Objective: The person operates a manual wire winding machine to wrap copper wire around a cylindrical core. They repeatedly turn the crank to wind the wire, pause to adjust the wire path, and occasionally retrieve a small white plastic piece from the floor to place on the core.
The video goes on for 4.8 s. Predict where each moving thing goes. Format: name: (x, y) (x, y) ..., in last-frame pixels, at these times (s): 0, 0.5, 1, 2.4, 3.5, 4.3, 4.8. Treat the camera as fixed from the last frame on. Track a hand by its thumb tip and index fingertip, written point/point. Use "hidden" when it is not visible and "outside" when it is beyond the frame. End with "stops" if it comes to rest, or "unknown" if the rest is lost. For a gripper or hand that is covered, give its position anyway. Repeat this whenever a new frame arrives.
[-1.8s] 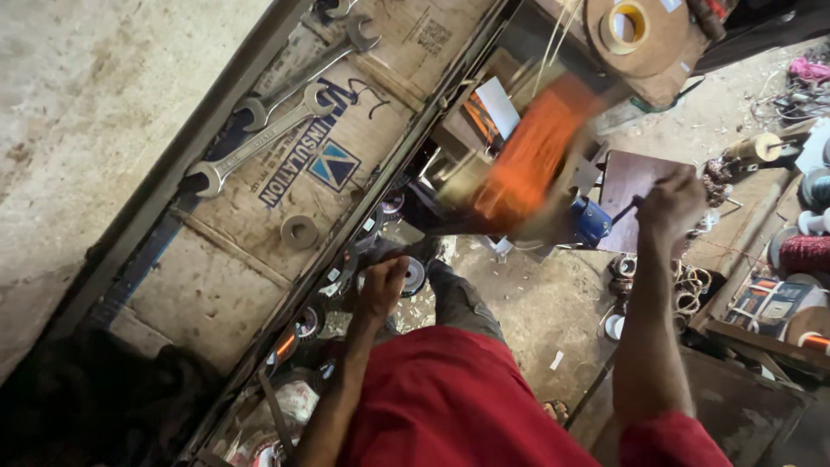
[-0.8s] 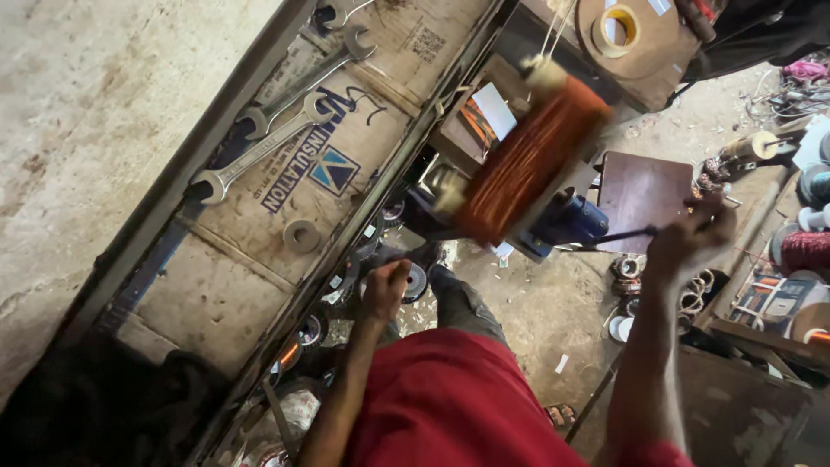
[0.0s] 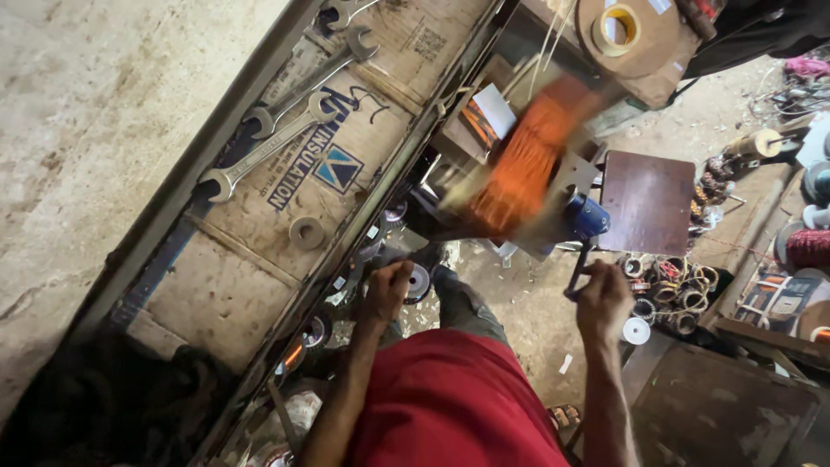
dark metal crank handle: (578, 270) (621, 213) (566, 263) (603, 257) (604, 258) (565, 263) (620, 225)
right hand: (601, 263)/(588, 268) (667, 170)/(650, 184) (582, 255)/(574, 257) (667, 241)/(647, 241) (672, 240)/(654, 238) (581, 252)/(577, 250) (691, 180)/(671, 188)

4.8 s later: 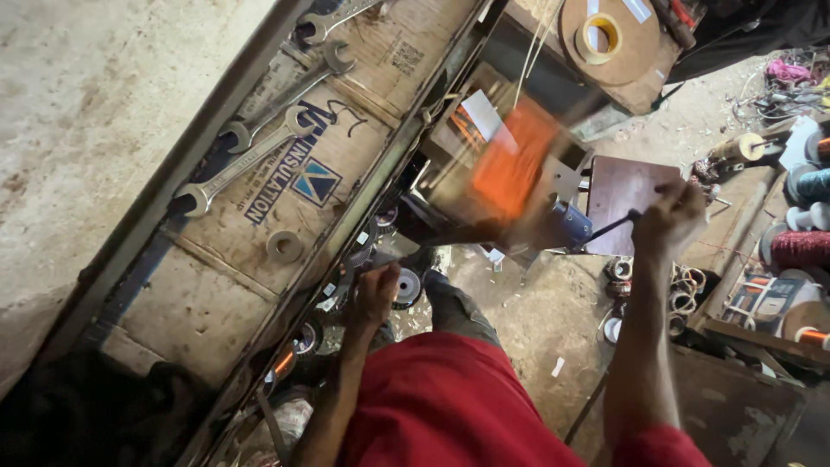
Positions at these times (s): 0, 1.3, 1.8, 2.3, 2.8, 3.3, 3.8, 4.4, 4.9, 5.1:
dark metal crank handle: (610, 228) (598, 219) (567, 279) (603, 220) (557, 267) (608, 228) (553, 259) (610, 232) (562, 247) (554, 269)
left hand: (397, 265)/(394, 289) (398, 266)/(392, 288) (400, 265)/(395, 285) (399, 264)/(394, 284) (395, 263)/(392, 271) (399, 261)/(395, 285) (397, 262)/(395, 279) (402, 260)/(397, 283) stops
right hand: (679, 183)/(659, 191) (609, 189)/(601, 194) (592, 272)/(583, 270) (636, 187)/(622, 194) (565, 260)/(556, 261) (660, 182)/(644, 190) (559, 250)/(557, 250) (672, 191)/(661, 192) (565, 231)/(567, 225) (588, 255)/(581, 255)

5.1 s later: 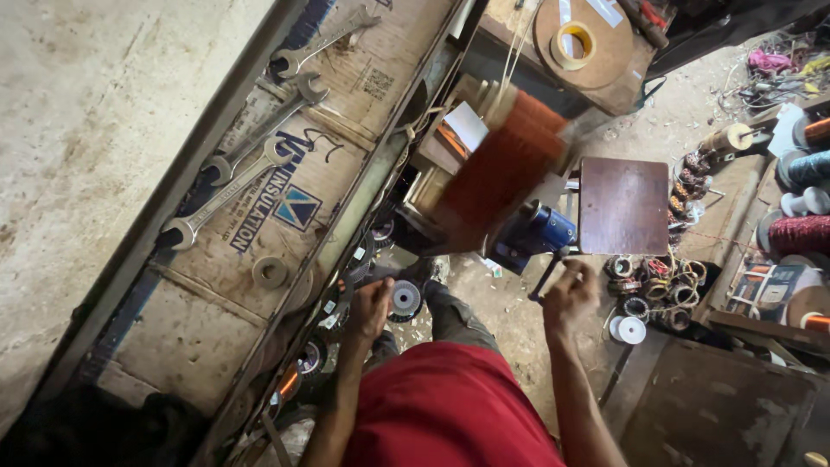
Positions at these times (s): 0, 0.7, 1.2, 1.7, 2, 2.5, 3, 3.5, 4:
wooden winding former with copper wire coil: (501, 169) (490, 178) (493, 184) (504, 181) (497, 180) (495, 180) (507, 171) (493, 196) (512, 174)
dark metal crank handle: (546, 276) (592, 222) (551, 265) (574, 274) (598, 247) (599, 225) hidden hidden hidden
left hand: (390, 281)/(386, 306) (396, 280)/(392, 301) (396, 279)/(393, 303) (397, 279)/(393, 304) (397, 280)/(394, 304) (400, 278)/(397, 303) (410, 262)/(406, 285) (428, 237)/(423, 264) (429, 252)/(426, 267)
right hand: (577, 260)/(571, 260) (639, 180)/(633, 184) (559, 252)/(562, 239) (612, 247)/(614, 245) (632, 209)/(634, 206) (522, 225)/(531, 204) (522, 221)/(537, 217) (543, 206)/(549, 204) (533, 212)/(546, 177)

